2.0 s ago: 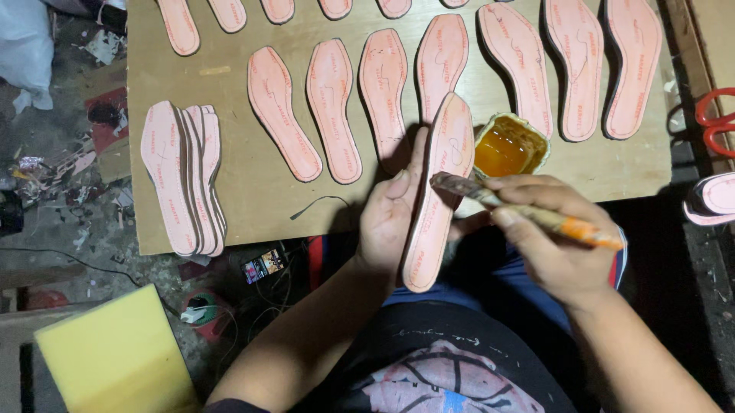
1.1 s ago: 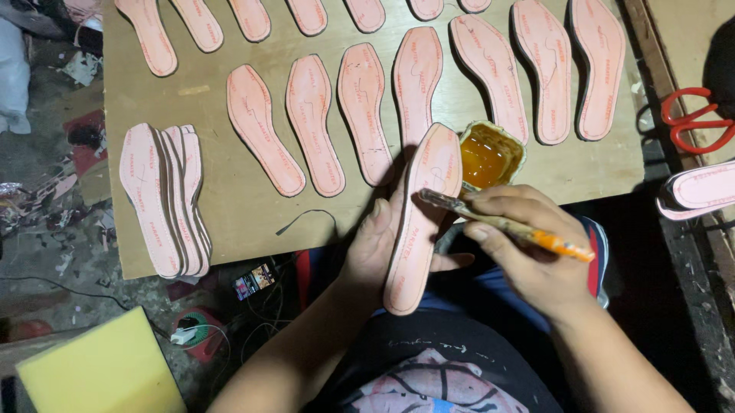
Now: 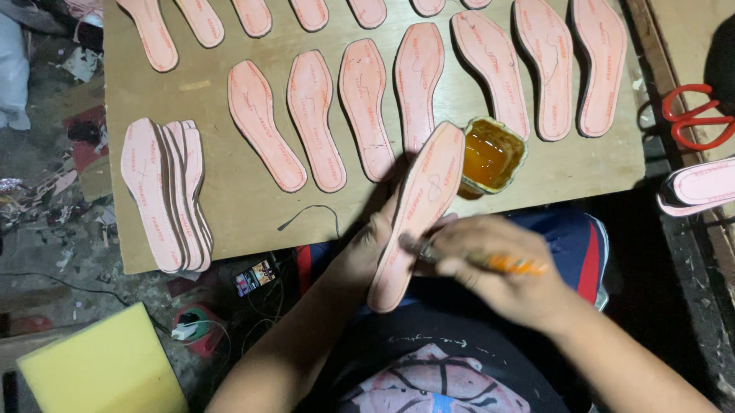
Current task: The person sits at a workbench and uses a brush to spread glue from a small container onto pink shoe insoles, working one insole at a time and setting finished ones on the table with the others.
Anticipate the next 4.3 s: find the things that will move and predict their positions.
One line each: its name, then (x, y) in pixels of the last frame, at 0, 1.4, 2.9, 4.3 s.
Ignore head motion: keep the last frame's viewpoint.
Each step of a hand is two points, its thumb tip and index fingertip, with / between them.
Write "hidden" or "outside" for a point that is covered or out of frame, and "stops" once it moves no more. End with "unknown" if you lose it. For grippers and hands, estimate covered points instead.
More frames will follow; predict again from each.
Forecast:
orange-handled glue brush: (473, 257) (653, 158) outside outside
pink shoe insole: (418, 216) (437, 237) hidden hidden
left hand: (375, 221)/(427, 169) (386, 258)/(438, 194) (307, 199)/(299, 190) (293, 219)/(299, 206)
right hand: (450, 262)/(450, 250) (634, 145)/(627, 149) outside outside

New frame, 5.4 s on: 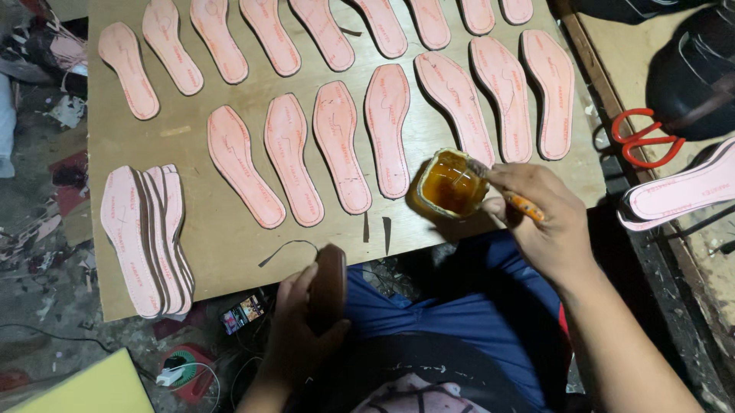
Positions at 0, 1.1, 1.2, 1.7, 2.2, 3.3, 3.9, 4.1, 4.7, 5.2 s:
orange-handled glue brush: (505, 192) (505, 228) (491, 231) (487, 247) (499, 229) (498, 181) (482, 237) (504, 225) (499, 202) (450, 284)
pink shoe insole: (328, 291) (367, 294) (363, 295) (360, 299) (376, 302) (345, 278) (373, 274) (377, 270) (388, 252) (366, 220)
left hand: (342, 324)/(314, 264) (365, 317)/(395, 246) (344, 315)/(391, 263) (346, 309)/(390, 253) (364, 318)/(407, 250) (329, 301)/(353, 236) (355, 312)/(382, 228) (356, 307)/(384, 224) (370, 285)/(394, 213) (358, 228)/(364, 170)
right hand: (490, 208)/(494, 185) (488, 231)/(483, 211) (479, 230)/(474, 214) (461, 261)/(463, 246) (473, 231)/(478, 216) (481, 187)/(487, 178) (459, 244)/(467, 231) (472, 231)/(481, 218) (467, 216)/(472, 203) (427, 295)/(430, 276)

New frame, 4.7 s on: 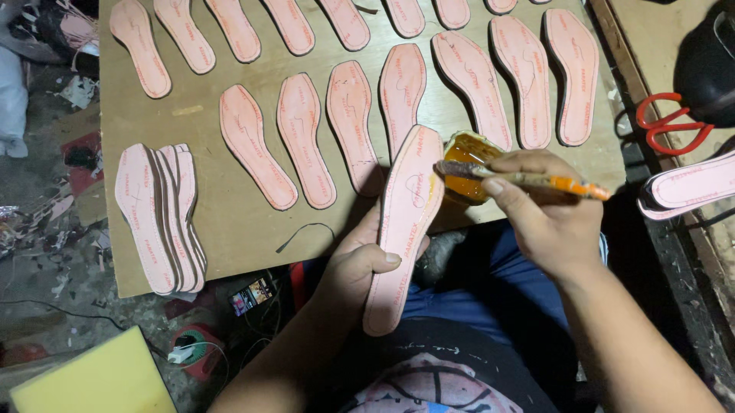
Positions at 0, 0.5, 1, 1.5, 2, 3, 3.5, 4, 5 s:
orange-handled glue brush: (523, 179) (468, 263) (482, 265) (474, 284) (471, 300) (502, 241) (470, 272) (516, 200) (556, 169)
pink shoe insole: (404, 229) (382, 197) (380, 182) (388, 177) (398, 187) (399, 208) (413, 209) (420, 232) (411, 248)
left hand: (385, 262)/(411, 190) (373, 204)/(381, 146) (375, 188)/(373, 124) (384, 186)/(370, 120) (382, 186)/(388, 133) (354, 178)/(397, 147) (347, 180)/(419, 152) (382, 230)/(430, 185) (366, 262)/(421, 202)
right hand: (488, 193)/(493, 180) (443, 273)/(448, 254) (453, 278)/(451, 259) (453, 296)/(453, 277) (447, 303)/(447, 288) (472, 245)/(471, 226) (438, 268)/(441, 253) (474, 200)/(484, 189) (510, 175)/(515, 169)

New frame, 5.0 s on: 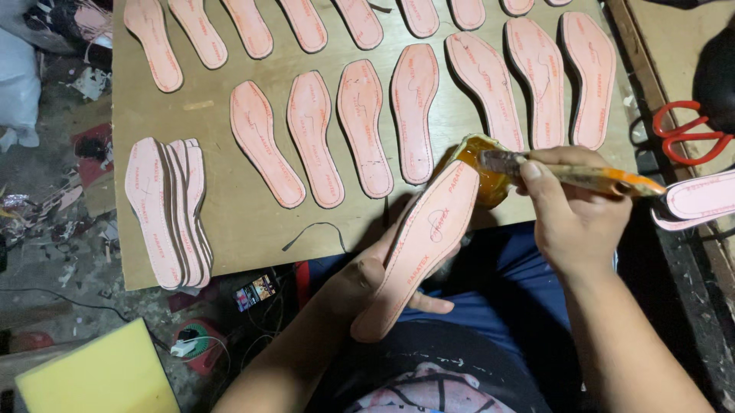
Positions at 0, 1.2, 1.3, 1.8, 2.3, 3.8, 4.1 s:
orange-handled glue brush: (571, 174) (469, 328) (488, 336) (597, 180) (468, 264) hidden outside
pink shoe insole: (419, 250) (391, 173) (389, 180) (407, 237) (407, 183) hidden hidden
left hand: (375, 263)/(430, 203) (349, 154)/(401, 126) (350, 161)/(401, 129) (359, 241)/(422, 187) (397, 181)/(401, 128) unknown
right hand: (523, 179)/(528, 173) (439, 325)/(436, 309) (445, 334)/(443, 314) (570, 172)/(559, 172) (441, 291)/(428, 272) unknown

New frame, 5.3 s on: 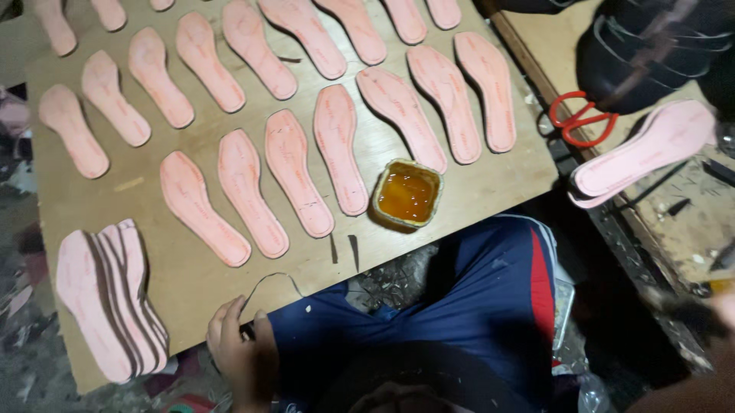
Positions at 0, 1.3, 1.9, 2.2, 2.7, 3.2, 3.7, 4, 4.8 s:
orange-handled glue brush: hidden (407, 324) (435, 191) (450, 195) (442, 268) (448, 252) (447, 249) (449, 214) (456, 212)
small stack of pink insoles: (645, 154) (306, 280) (330, 364) (263, 352) (340, 292) (344, 297) (333, 300) (309, 290) (343, 275)
left hand: (261, 314)/(242, 298) (341, 334)/(343, 283) outside/(332, 363) (311, 408)/(312, 351) (356, 354)/(363, 319) (356, 358)/(357, 316) (329, 361)/(353, 318) (305, 316)/(334, 283) (342, 328)/(365, 286)
right hand: outside (405, 360)/(391, 306) (424, 208)/(430, 192) (437, 207)/(441, 195) (405, 281)/(405, 254) (413, 239)/(415, 225) (415, 265)/(416, 250) (417, 232)/(421, 219) (432, 223)/(434, 210)

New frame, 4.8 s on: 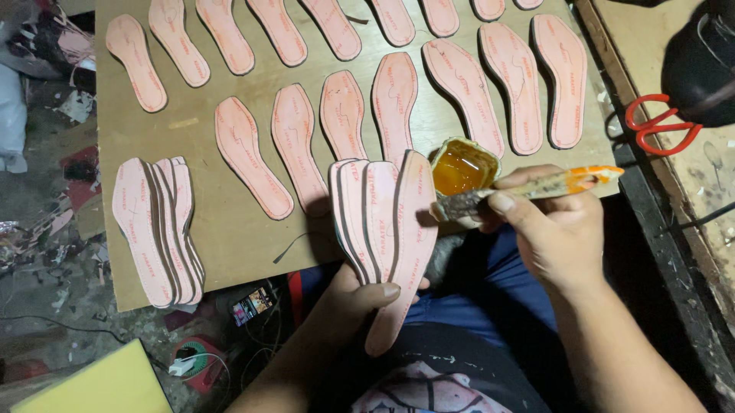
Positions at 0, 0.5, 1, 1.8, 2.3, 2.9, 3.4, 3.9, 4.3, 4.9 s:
orange-handled glue brush: (526, 192) (515, 183) (482, 221) (467, 286) (516, 210) (499, 220) (464, 259) (460, 266) (452, 264) (427, 285)
small stack of pink insoles: (388, 241) (395, 242) (390, 224) (342, 187) (338, 194) (345, 210) (363, 210) (366, 221) (373, 232) (355, 200)
left hand: (388, 289)/(409, 255) (396, 293)/(415, 261) (386, 258)/(407, 231) (351, 205)/(373, 174) (337, 213)/(366, 174) (345, 236)/(366, 191) (364, 243)/(378, 204) (364, 263)/(379, 216) (364, 277)/(378, 224) (354, 227)/(361, 185)
right hand: (498, 200)/(501, 188) (480, 194)/(487, 178) (458, 240)/(455, 225) (436, 297)/(434, 282) (477, 215)/(489, 209) (478, 227)/(481, 218) (434, 265)/(438, 255) (433, 253)/(438, 241) (426, 245)/(428, 232) (405, 293)/(404, 275)

